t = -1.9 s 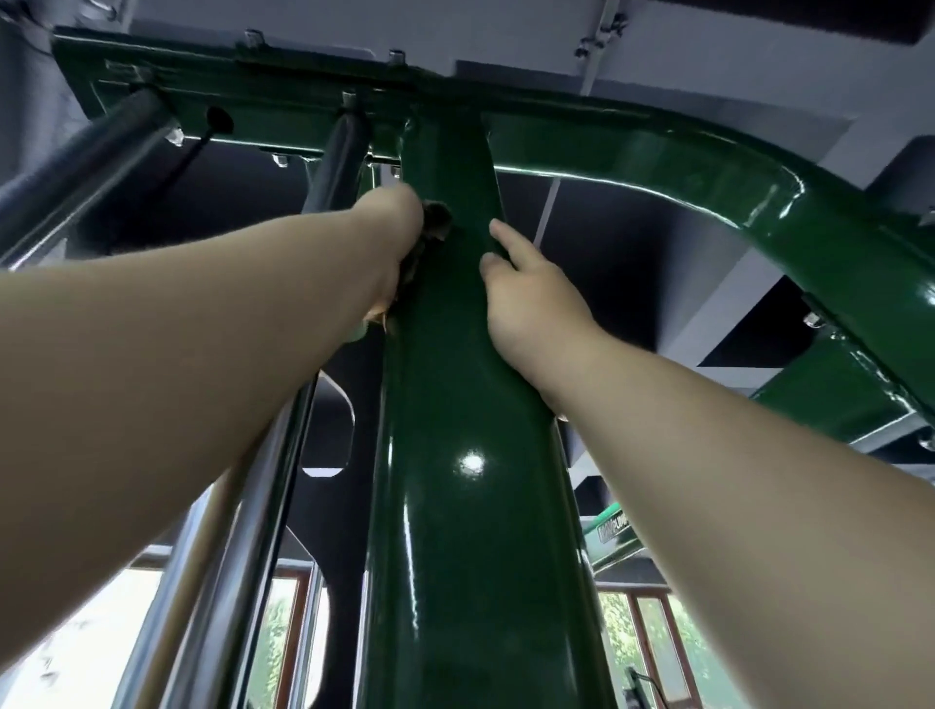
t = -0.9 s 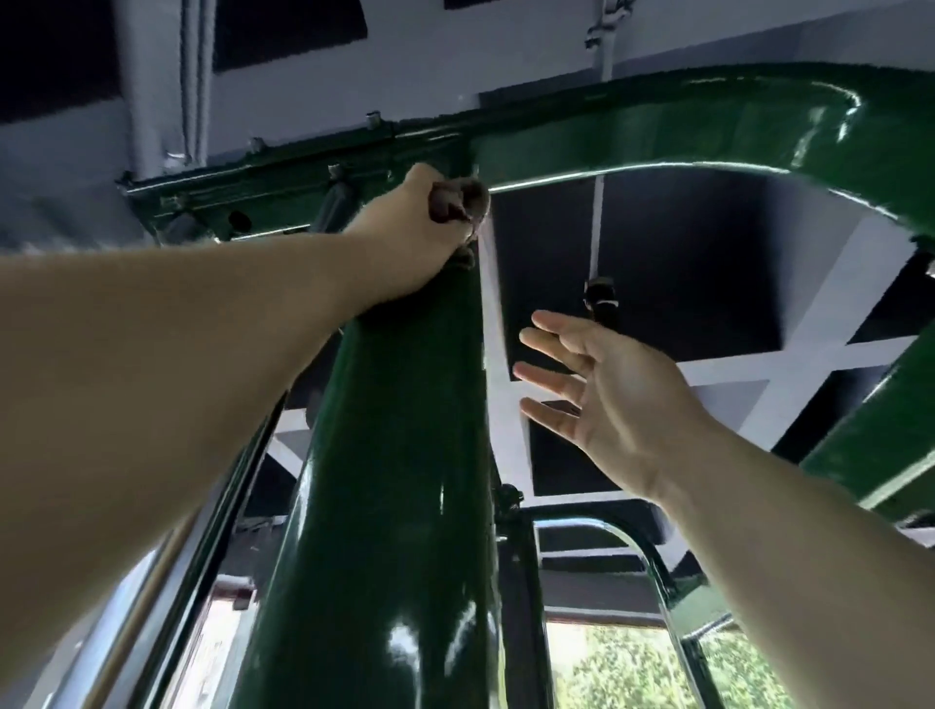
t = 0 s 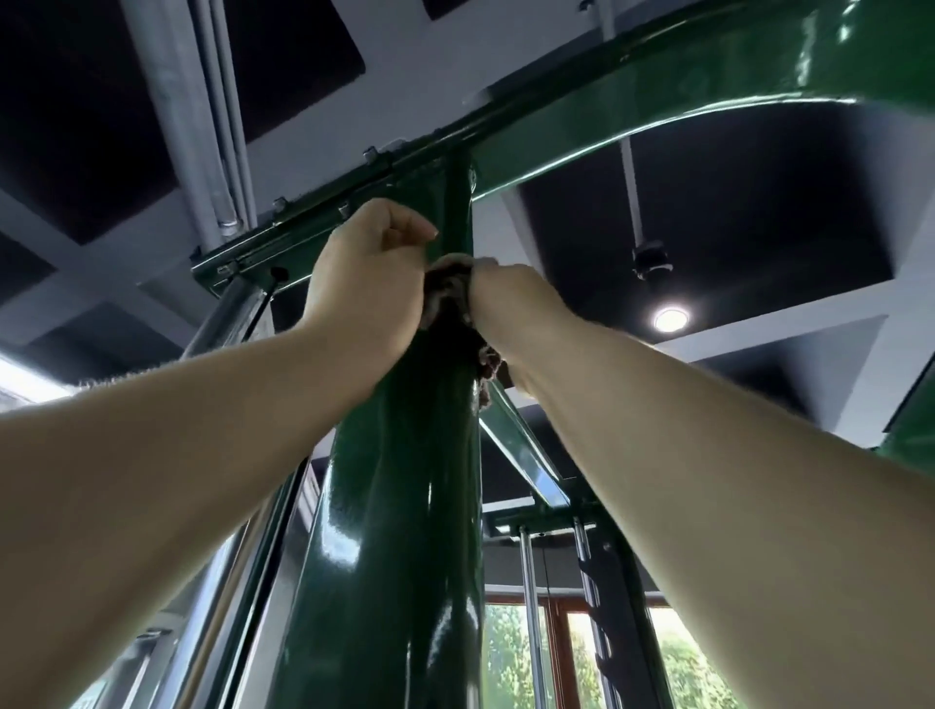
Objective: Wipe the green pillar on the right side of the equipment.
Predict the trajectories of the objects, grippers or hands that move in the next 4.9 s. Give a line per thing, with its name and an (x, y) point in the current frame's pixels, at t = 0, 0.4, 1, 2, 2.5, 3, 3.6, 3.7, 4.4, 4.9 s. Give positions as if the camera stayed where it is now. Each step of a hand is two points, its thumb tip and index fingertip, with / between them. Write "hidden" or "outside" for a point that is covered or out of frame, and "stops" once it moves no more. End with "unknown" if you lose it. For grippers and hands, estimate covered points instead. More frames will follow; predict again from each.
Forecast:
gray-brown cleaning cloth: (456, 295) (488, 334) (514, 384) (285, 460) (306, 403) (339, 355) (435, 331) (500, 391) outside (516, 563)
left hand: (407, 252)/(434, 225) (378, 304)/(400, 269) (372, 306)/(396, 273) (288, 426)/(306, 429) (293, 425)/(309, 429) (285, 422)/(306, 425) (327, 482)/(354, 392) (336, 488)/(354, 402) (344, 505)/(344, 419) (337, 502)/(340, 418)
right hand: (486, 264)/(466, 292) (467, 299)/(460, 320) (475, 326)/(456, 339) (235, 485)/(295, 392) (283, 448)/(315, 452) (328, 396)/(327, 361) (406, 350)/(445, 308) (458, 394)/(453, 430) (474, 500)/(399, 612) (460, 430)/(401, 501)

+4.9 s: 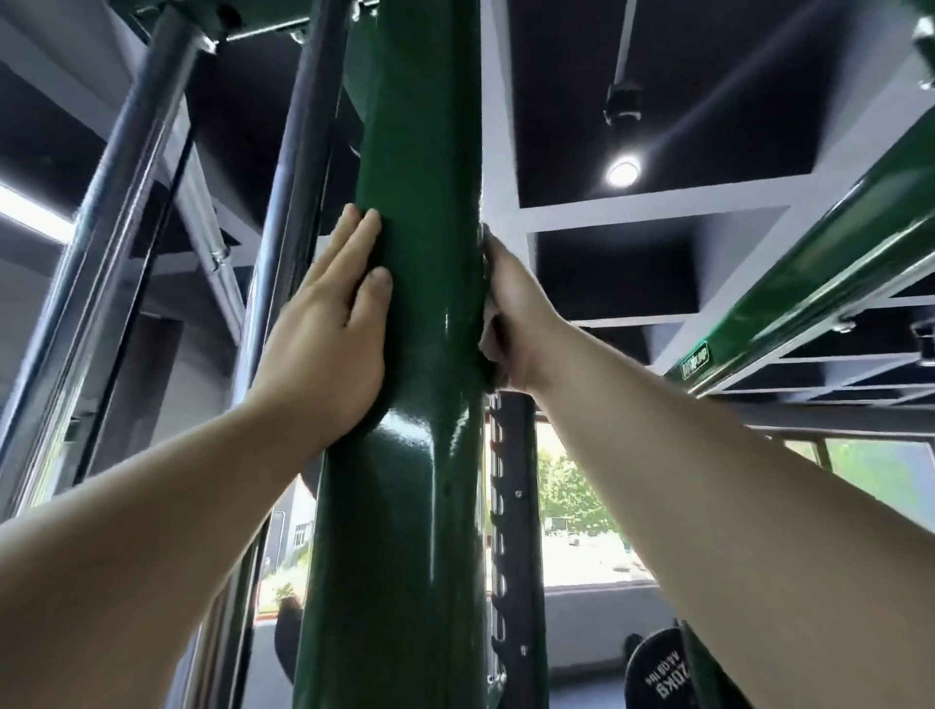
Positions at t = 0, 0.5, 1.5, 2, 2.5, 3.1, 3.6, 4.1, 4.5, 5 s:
gray-brown cleaning cloth: (492, 329) (449, 129) (339, 217) (341, 281) (349, 401) (419, 566) (419, 569) (432, 430) (389, 410) outside
left hand: (376, 260)/(372, 192) (350, 289)/(369, 214) (256, 237)/(301, 265) (264, 273)/(291, 251) (262, 465)/(313, 352) (448, 576)/(472, 469) (412, 604)/(460, 522) (429, 443)/(447, 352) (375, 433)/(418, 339) outside
right hand: (462, 225)/(408, 277) (420, 185)/(413, 147) (313, 241)/(369, 254) (336, 314)/(323, 274) (359, 412)/(309, 339) (504, 455)/(446, 467) (495, 460)/(393, 494) (516, 552)/(431, 577) (535, 574)/(450, 596) (535, 607)/(437, 640)

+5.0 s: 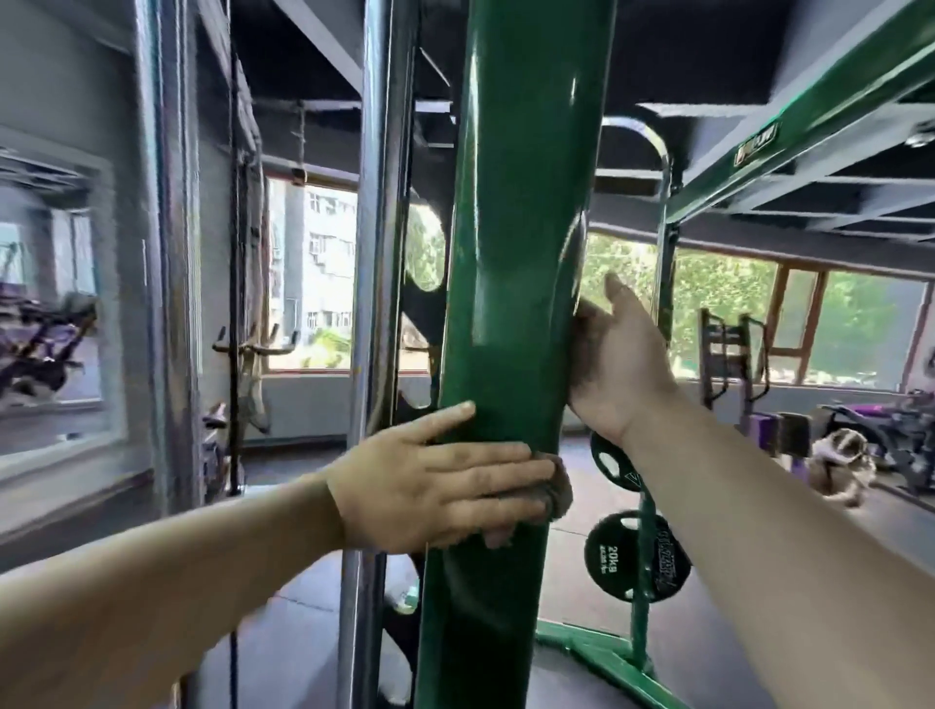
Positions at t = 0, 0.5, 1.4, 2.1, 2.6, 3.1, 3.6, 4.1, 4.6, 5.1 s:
gray-brown cleaning cloth: (538, 497) (585, 409) (427, 292) (622, 291) (564, 364) (597, 274) (597, 282) (602, 258) (474, 452) (410, 464)
left hand: (479, 507)/(538, 482) (545, 450)/(591, 396) (445, 287)/(449, 260) (586, 330)/(629, 230) (553, 249)/(548, 144) (478, 206)/(482, 123) (466, 221)/(468, 132) (465, 274)/(467, 195) (377, 386)/(350, 307) (366, 295)/(390, 311)
right hand: (606, 275)/(531, 292) (590, 309)/(520, 323) (570, 290)/(522, 330) (660, 304)/(610, 268) (564, 314)/(517, 338) (573, 235)/(560, 241) (579, 230)/(527, 248) (609, 240)/(600, 219) (508, 511)/(458, 478) (435, 515)/(417, 486)

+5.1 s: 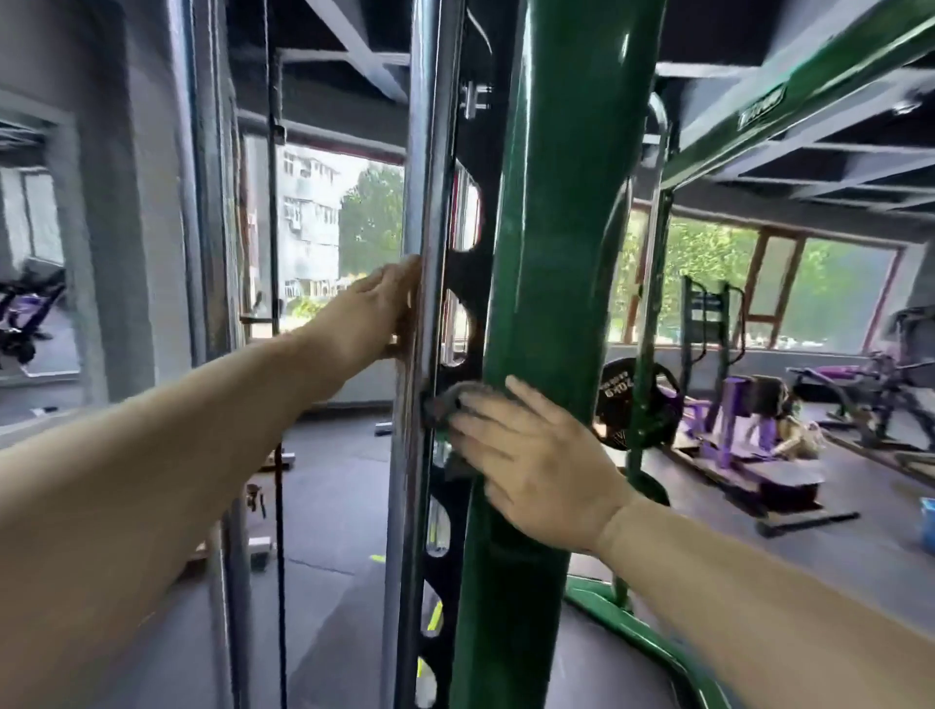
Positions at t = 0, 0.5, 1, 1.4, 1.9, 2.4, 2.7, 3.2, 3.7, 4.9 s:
gray-brown cleaning cloth: (456, 417) (462, 325) (529, 107) (605, 303) (569, 547) (598, 472) (609, 415) (461, 513) (462, 531) (565, 589)
left hand: (415, 254)/(429, 271) (411, 267)/(426, 273) (414, 281)/(419, 295) (480, 352)/(490, 261) (528, 458)/(495, 351) (497, 460)/(486, 356) (477, 477)/(487, 391) (396, 415)/(411, 384) (390, 438)/(384, 387) (538, 605)/(500, 522)
right hand: (484, 461)/(462, 437) (479, 347)/(478, 354) (534, 196)/(509, 141) (587, 339)/(597, 270) (556, 476)/(532, 499) (559, 389)/(538, 424) (607, 388)/(587, 395) (469, 526)/(478, 534) (479, 558)/(456, 536) (511, 524)/(500, 560)

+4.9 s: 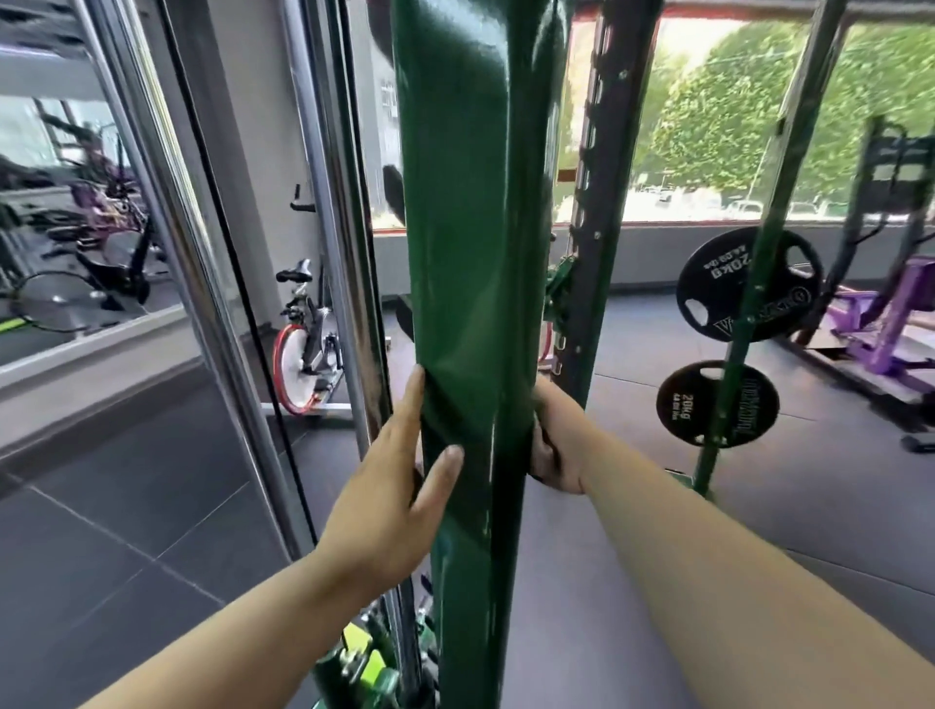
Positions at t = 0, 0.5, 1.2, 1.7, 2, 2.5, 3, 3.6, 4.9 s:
gray-brown cleaning cloth: (542, 446) (518, 503) (499, 441) (440, 479) (435, 494) (444, 467) (494, 506) (517, 589) (505, 583)
left hand: (467, 446)/(427, 355) (427, 409)/(462, 417) (411, 413)/(459, 432) (368, 453)/(415, 469) (361, 488)/(391, 504) (364, 570)/(386, 584) (416, 556)/(425, 534) (452, 567)/(439, 515) (410, 575)/(371, 537)
right hand: (485, 375)/(473, 411) (526, 444)/(503, 480) (514, 446)/(511, 399) (466, 474)/(439, 466) (460, 522)/(427, 488) (465, 493)/(427, 449) (505, 533)/(497, 476) (512, 560)/(503, 585) (493, 591)/(508, 552)

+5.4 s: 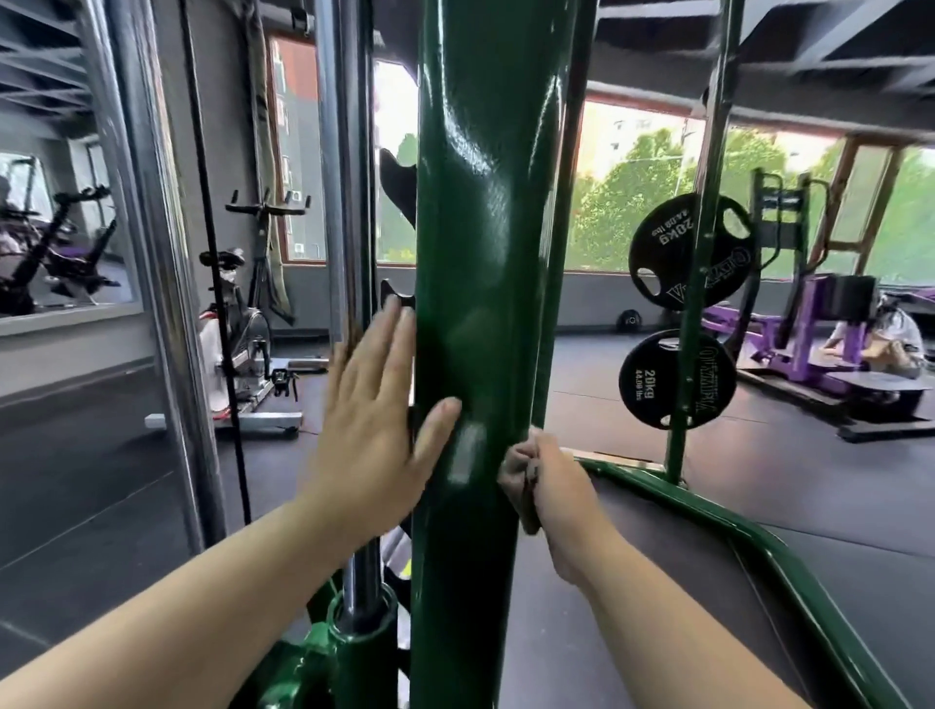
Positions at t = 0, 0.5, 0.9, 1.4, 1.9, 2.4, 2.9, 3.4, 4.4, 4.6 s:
gray-brown cleaning cloth: (520, 479) (427, 491) (488, 226) (548, 313) (522, 562) (512, 585) (516, 539) (501, 432) (426, 596) (430, 402)
left hand: (452, 392)/(404, 300) (362, 393)/(325, 307) (369, 414)/(361, 431) (379, 438)/(359, 441) (381, 452)/(342, 419) (381, 490)/(334, 441) (379, 518)/(343, 489) (380, 517)/(348, 491) (345, 544)/(365, 523) (354, 475)/(358, 469)
right hand: (521, 422)/(508, 457) (435, 563)/(415, 533) (451, 317)/(433, 249) (557, 304)/(541, 265) (507, 508)/(522, 533) (514, 516)/(531, 569) (515, 484)/(539, 511) (516, 438)/(513, 377) (462, 578)/(425, 567) (431, 440)/(418, 416)

